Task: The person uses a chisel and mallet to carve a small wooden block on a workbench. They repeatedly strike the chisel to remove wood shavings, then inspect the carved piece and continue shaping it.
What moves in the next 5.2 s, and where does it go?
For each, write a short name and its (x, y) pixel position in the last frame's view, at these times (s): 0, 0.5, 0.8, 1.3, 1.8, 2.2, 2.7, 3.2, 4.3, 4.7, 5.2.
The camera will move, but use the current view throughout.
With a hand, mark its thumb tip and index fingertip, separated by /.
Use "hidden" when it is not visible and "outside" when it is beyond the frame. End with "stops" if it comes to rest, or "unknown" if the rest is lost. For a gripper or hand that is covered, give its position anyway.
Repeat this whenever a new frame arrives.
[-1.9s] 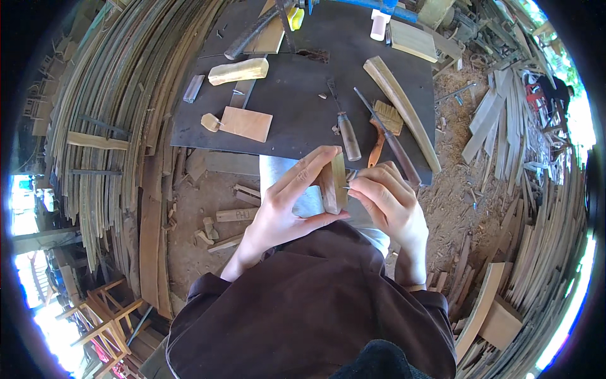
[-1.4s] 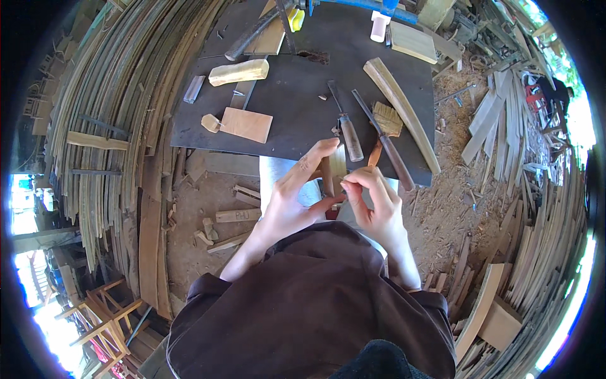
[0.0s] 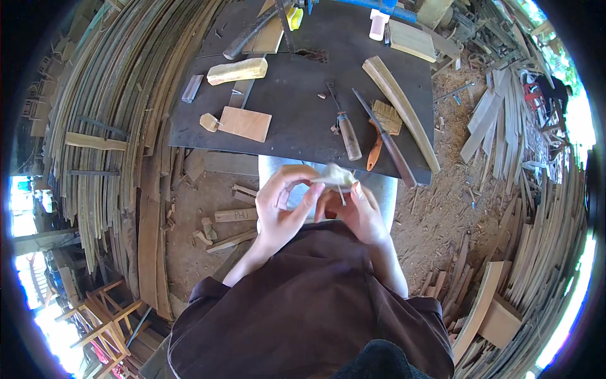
small wooden block with a nail: (335, 176) (332, 142) (319, 148) (317, 140) (311, 143) (314, 143) (318, 143) (321, 144) (325, 140) (327, 139) (330, 138)
wooden-handled chisel: (343, 120) (343, 120) (343, 120) (343, 120) (343, 120) (346, 115) (392, 142) (371, 123) (359, 118) (361, 112) (354, 112)
left hand: (318, 189)/(311, 174) (328, 172)/(324, 136) (321, 155)/(321, 135) (314, 144)/(310, 125) (317, 150)/(314, 133) (321, 152)/(317, 133) (319, 151)/(319, 131) (322, 153)/(320, 133) (324, 151)/(323, 133) stops
right hand: (360, 181)/(321, 181) (327, 148)/(335, 155) (330, 156)/(331, 155) (367, 170)/(366, 164) (353, 163)/(362, 144) (346, 143)/(359, 126) (393, 156)/(400, 140) (371, 119)/(376, 126) (347, 105)/(353, 109) (348, 101)/(355, 108) (343, 93)/(350, 101)

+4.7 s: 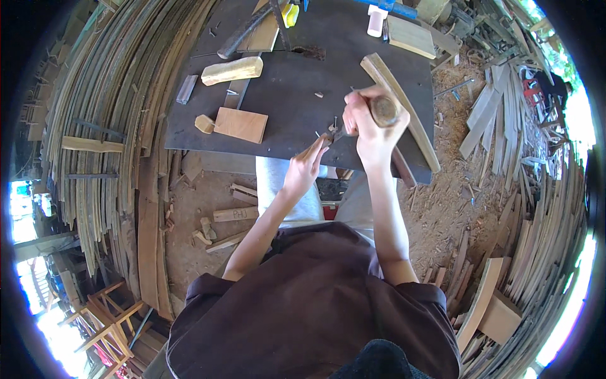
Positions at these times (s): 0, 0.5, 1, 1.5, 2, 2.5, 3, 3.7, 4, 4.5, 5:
wooden-handled chisel: (362, 121) (354, 119) (361, 119) (358, 121) (369, 127) (362, 122) (356, 110) (337, 120) (343, 123) stops
long metal file with dark wooden handle: (399, 160) (399, 160) (399, 160) (399, 160) (399, 160) (399, 160) (399, 160) (383, 132) (394, 152) (413, 156) (438, 163)
left hand: (322, 154)/(321, 135) (322, 151)/(322, 132) (323, 148)/(325, 129) (327, 149)/(328, 131) (324, 147)/(325, 130) (326, 146)/(326, 130) (328, 129)/(320, 107) (340, 130)/(341, 126) (343, 131)/(343, 123) stops
right hand: (346, 102)/(354, 109) (341, 94)/(348, 103) (345, 92)/(352, 99) (339, 96)/(346, 104) (352, 96)/(358, 106) (342, 99)/(349, 108) (332, 88)/(341, 98) (386, 166)/(400, 160) (385, 168)/(390, 172) (428, 218)/(430, 198) (440, 230)/(434, 214)

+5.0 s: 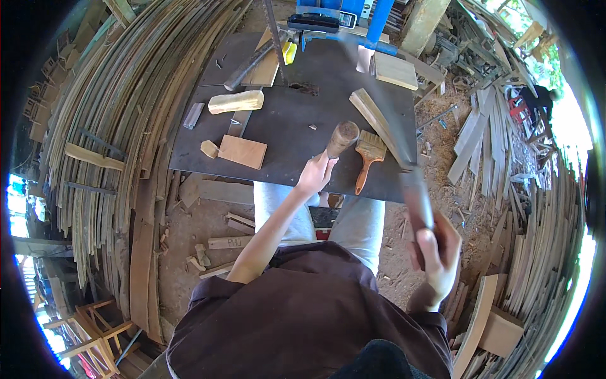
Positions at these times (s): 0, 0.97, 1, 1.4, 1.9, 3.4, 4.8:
wooden-handled chisel: (333, 151) (334, 151) (334, 151) (334, 151) (332, 148) (338, 170) (363, 204)
long metal file with dark wooden handle: (410, 172) (408, 184) (382, 172) (384, 170) (404, 170) (377, 160) (376, 151)
left hand: (334, 160)/(331, 151) (333, 160)/(333, 157) (333, 160)/(333, 155) (333, 158)/(332, 157) (333, 158)/(333, 159) (329, 194)/(330, 222) (339, 216)/(332, 217)
right hand: (417, 229)/(413, 219) (409, 230)/(396, 228) (400, 225)/(390, 228) (399, 219)/(389, 220) (414, 222)/(399, 219) (372, 175)/(377, 164) (418, 171)/(405, 189)

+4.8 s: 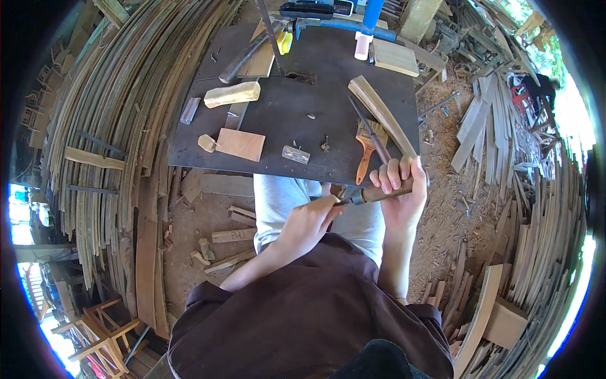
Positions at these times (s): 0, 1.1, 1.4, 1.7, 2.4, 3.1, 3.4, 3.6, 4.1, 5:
wooden-handled chisel: (364, 195) (360, 199) (360, 198) (359, 197) (359, 200) (377, 229) (374, 208) (372, 199) (366, 194) (353, 204)
left hand: (339, 208)/(333, 209) (353, 217)/(351, 193) (353, 213)/(351, 191) (353, 210)/(352, 190) (352, 213)/(351, 192) (357, 242)/(362, 218) (360, 234)/(361, 214) (356, 227)/(358, 212) (360, 214)/(358, 206) (349, 217)/(347, 204)
right hand: (420, 160)/(407, 179) (403, 166)/(403, 183) (401, 167)/(401, 184) (404, 169)/(402, 185) (393, 179)/(393, 193) (394, 247)/(399, 243) (383, 220)/(388, 218) (379, 204)/(386, 207) (377, 159)/(382, 175) (385, 192)/(377, 171)

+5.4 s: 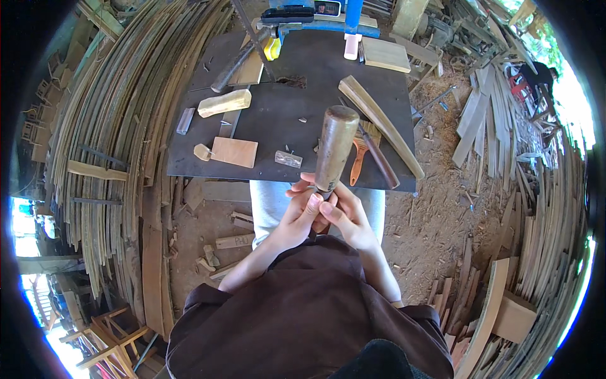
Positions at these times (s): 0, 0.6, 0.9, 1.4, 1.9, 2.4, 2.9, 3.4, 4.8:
wooden-handled chisel: (326, 181) (333, 170) (337, 169) (352, 178) (350, 184) (349, 186) (413, 185) (404, 193) (342, 160)
left hand: (312, 193)/(330, 206) (318, 178)/(328, 209) (319, 175)/(328, 204) (332, 179)/(345, 199) (342, 202)/(338, 181) (343, 204)/(336, 188) (255, 170)/(239, 154) (285, 179)/(272, 161) (299, 161)/(301, 145)
right hand: (323, 201)/(306, 177) (332, 185)/(319, 184) (339, 181)/(324, 185) (353, 175)/(355, 158) (383, 159)/(378, 136) (378, 160)/(375, 142) (450, 174)/(445, 190) (451, 184)/(444, 199) (332, 148)/(338, 152)

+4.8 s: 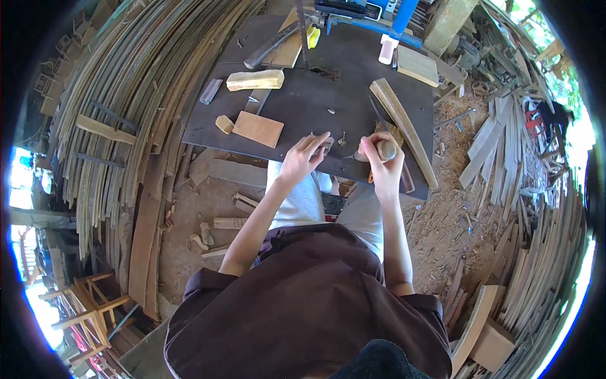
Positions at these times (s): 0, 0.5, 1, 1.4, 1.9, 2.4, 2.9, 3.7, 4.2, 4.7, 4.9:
small wooden block with a nail: (324, 146) (318, 149) (319, 149) (321, 149) (319, 149) (325, 150) (335, 149) (259, 148) (231, 173) (316, 153) (339, 150)
wooden-handled chisel: (370, 153) (364, 152) (370, 157) (361, 151) (356, 146) (358, 148) (363, 146) (351, 147) (312, 149) (374, 165) (384, 163)
flat rectangular reddish wood board: (258, 129) (258, 129) (258, 129) (258, 129) (258, 129) (258, 129) (258, 129) (258, 129) (258, 127) (337, 154) (335, 156)
left hand: (322, 149)/(327, 133) (316, 156)/(317, 142) (316, 157)/(318, 143) (318, 158)/(319, 142) (318, 158)/(317, 142) (322, 158)/(321, 144) (329, 156)/(330, 144) (256, 151)/(254, 143) (230, 176)/(228, 169) (315, 160)/(313, 151) (336, 157)/(334, 148)
right hand: (363, 140)/(367, 145) (356, 138)/(360, 147) (378, 147)/(380, 151) (346, 139)/(365, 130) (363, 127)/(364, 139) (362, 129)/(366, 140) (367, 124)/(369, 132) (339, 130)/(340, 122) (270, 144)/(273, 123) (344, 168)/(352, 151) (368, 151)/(381, 162)

